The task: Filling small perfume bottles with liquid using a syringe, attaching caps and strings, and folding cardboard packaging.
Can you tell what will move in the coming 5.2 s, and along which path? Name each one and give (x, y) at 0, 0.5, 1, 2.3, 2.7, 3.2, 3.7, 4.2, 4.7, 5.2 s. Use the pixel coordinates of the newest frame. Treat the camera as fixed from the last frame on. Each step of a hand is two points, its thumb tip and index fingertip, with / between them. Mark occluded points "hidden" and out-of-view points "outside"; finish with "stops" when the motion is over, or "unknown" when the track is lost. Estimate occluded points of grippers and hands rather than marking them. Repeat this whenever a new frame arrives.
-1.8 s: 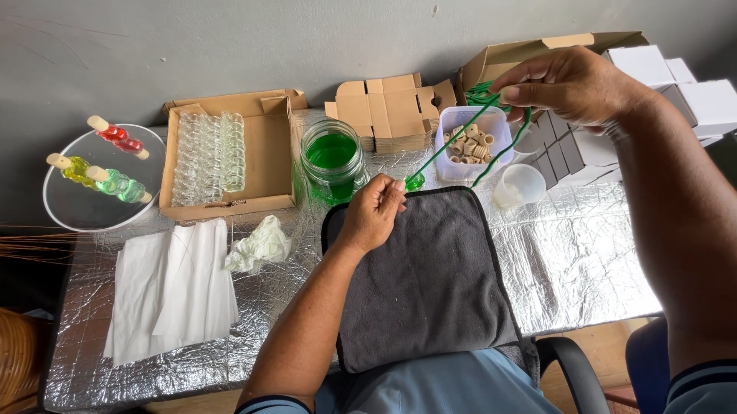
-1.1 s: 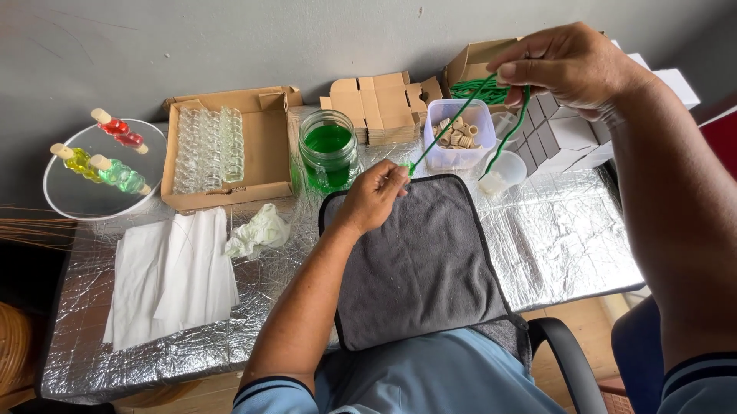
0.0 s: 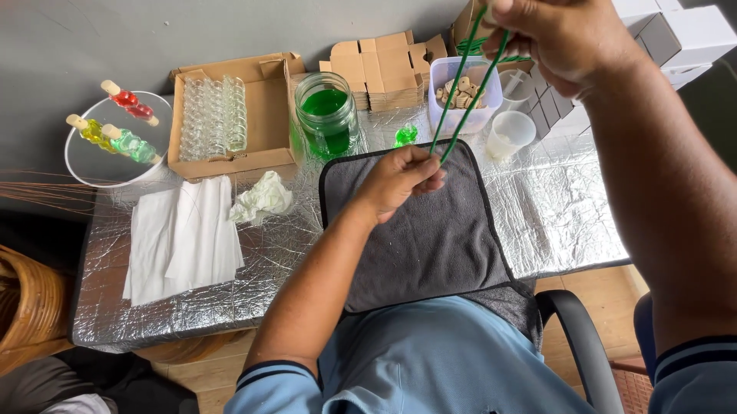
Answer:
green cord: (458, 80) (422, 188) (413, 189) (417, 172) (416, 171) (414, 168) (420, 172) (402, 149) (391, 153) (421, 197)
wooden bottle cap: (488, 16) (483, 178) hidden hidden hidden hidden hidden (446, 202) (458, 188) (447, 193)
left hand: (435, 169)/(436, 166) (367, 202)/(364, 199) (409, 187)/(406, 185) (421, 173)/(416, 169) (419, 173)/(415, 171) (417, 169)/(414, 170) (414, 161)/(414, 162) (359, 123)/(363, 128) (330, 127)/(329, 132) (438, 195)/(426, 198)
right hand: (494, 14)/(491, 23) (481, 179)/(478, 169) (414, 181)/(408, 172) (422, 171)/(419, 169) (424, 172)/(418, 161) (422, 173)/(417, 164) (406, 186)/(404, 165) (434, 167)/(425, 187) (448, 170)/(441, 188) (429, 201)/(424, 210)

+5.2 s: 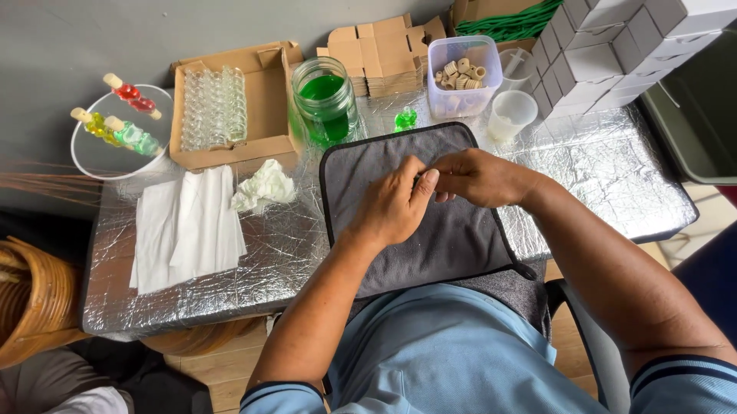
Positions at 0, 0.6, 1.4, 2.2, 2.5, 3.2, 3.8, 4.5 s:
green cord: (419, 177) (422, 175) (421, 182) (420, 172) (417, 175) (425, 163) (437, 160) (445, 152)
wooden bottle cap: (446, 172) (433, 179) hidden (426, 173) (422, 176) hidden hidden (510, 134)
left hand: (436, 173)/(425, 178) (416, 156)/(418, 183) (423, 172)/(424, 177) (415, 159)/(419, 165) (412, 156)/(416, 163) (411, 159)/(415, 164) (425, 169)/(423, 182) (381, 176)/(382, 188)
right hand: (428, 181)/(423, 191) (441, 193)/(421, 166) (433, 177)/(428, 171) (436, 171)/(426, 161) (421, 180)/(417, 171) (437, 154)/(435, 155) (446, 154)/(442, 148) (510, 135)/(504, 133)

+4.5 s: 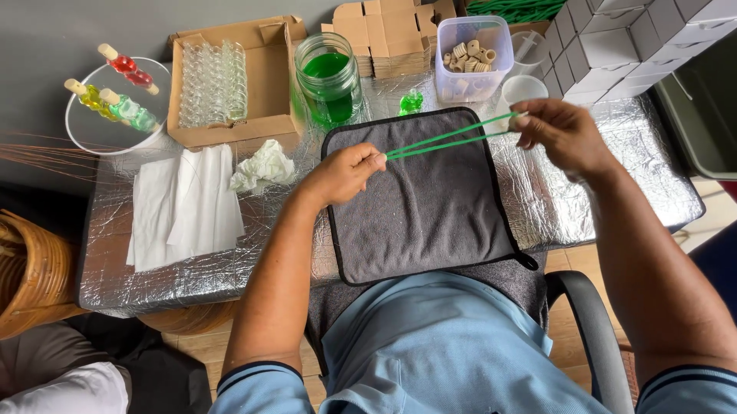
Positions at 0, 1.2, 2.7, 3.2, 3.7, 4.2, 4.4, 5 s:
green cord: (449, 138) (431, 163) (428, 162) (431, 160) (427, 158) (418, 167) (429, 176) (402, 145)
wooden bottle cap: (517, 121) (459, 182) stops
left hand: (383, 161)/(383, 173) (413, 149)/(417, 138) (407, 133)/(406, 134) (406, 133)/(405, 134) (407, 120)/(409, 122) (391, 111)/(395, 114) (400, 127)/(400, 122) (421, 149)/(409, 186)
right hand: (517, 122)/(511, 120) (452, 179)/(453, 164) (464, 57)/(462, 71) (455, 61)/(455, 70) (429, 78)/(428, 72) (400, 132)/(395, 107) (400, 160)/(405, 137) (420, 154)/(424, 151)

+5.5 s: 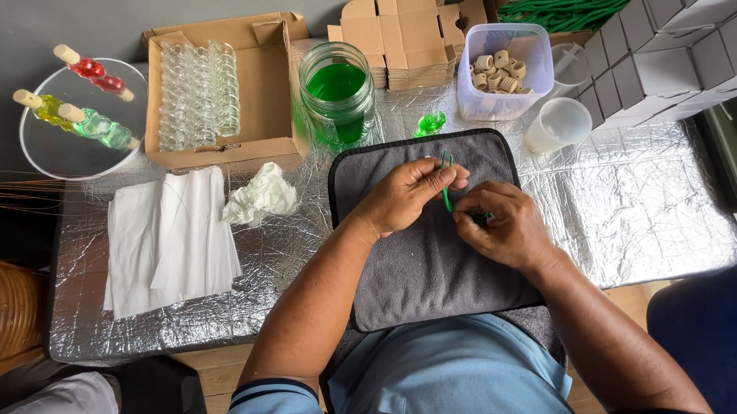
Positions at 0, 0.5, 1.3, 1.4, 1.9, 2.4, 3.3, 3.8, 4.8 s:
green cord: (449, 202) (464, 218) (461, 219) (460, 220) (523, 132) (485, 194) (456, 186) (464, 176) (457, 176)
wooden bottle cap: (488, 222) (488, 222) (488, 222) (488, 222) (448, 222) (449, 206) (445, 195) stops
small wooden bead: (427, 158) (427, 158) (427, 158) (427, 158) (427, 158) (427, 158) (421, 125) (451, 116) (447, 125)
left hand: (452, 169)/(466, 172) (455, 175)/(464, 188) (458, 176)/(461, 202) (459, 178)/(459, 204) (465, 210)/(475, 227) (438, 170)/(429, 151) (418, 132)/(421, 128) (445, 125)/(447, 119) (447, 132)/(446, 123)
right hand: (454, 214)/(457, 210) (461, 165)/(455, 155) (442, 174)/(436, 176) (445, 172)/(437, 175) (605, 43)/(591, 55) (484, 143)/(481, 147) (449, 138)/(445, 132) (475, 119)/(469, 117) (459, 123)/(455, 125)

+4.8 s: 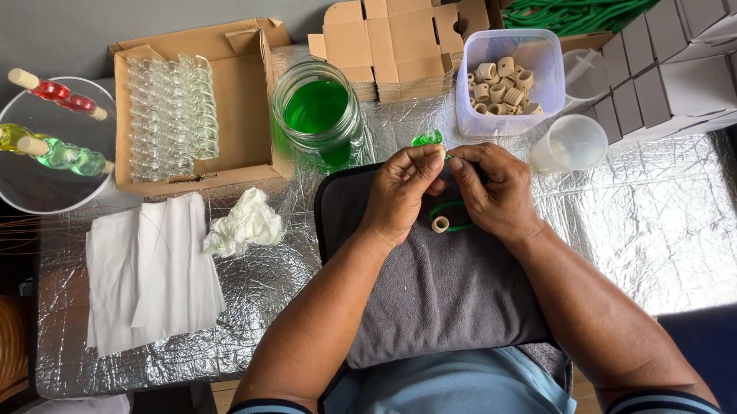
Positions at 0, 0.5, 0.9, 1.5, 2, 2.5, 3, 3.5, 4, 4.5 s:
small wooden bead: (441, 154) (443, 155) (445, 157) (447, 159) (448, 162) (448, 164) (452, 166) (446, 177) (454, 176) hidden
left hand: (442, 158)/(441, 147) (443, 158)/(442, 148) (445, 160)/(442, 148) (446, 162)/(445, 150) (447, 162)/(446, 153) (438, 161)/(443, 165) (440, 162)/(442, 166) (432, 166)/(430, 174) (425, 164)/(423, 170) (444, 166)/(443, 173)
right hand: (454, 154)/(449, 154) (454, 154)/(448, 153) (454, 156)/(450, 158) (457, 158)/(451, 160) (456, 159)/(450, 153) (454, 162)/(447, 150) (453, 167)/(448, 154) (442, 174)/(438, 163) (445, 175)/(440, 166) (450, 183)/(449, 180)

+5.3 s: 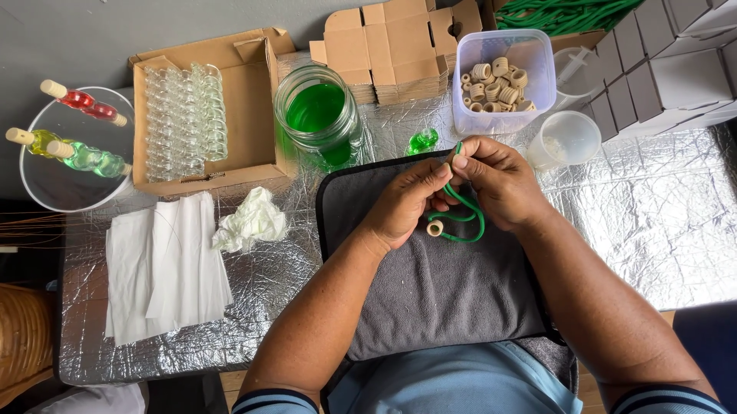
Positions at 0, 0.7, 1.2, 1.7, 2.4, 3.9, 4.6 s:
green cord: (468, 207) (462, 195) (479, 155) (451, 156) (449, 140) (452, 128) (453, 135)
wooden bottle cap: (434, 228) (432, 229) (435, 224) (425, 230) (424, 217) (423, 201) (424, 201)
small wooden bead: hidden hidden (456, 181) hidden hidden (443, 163) (445, 164)
right hand: (456, 160)/(454, 166) (485, 140)/(480, 144) (525, 111)/(516, 112) (469, 91)/(473, 92) (470, 71)/(476, 76) (498, 36)/(508, 45) (489, 37)/(493, 29)

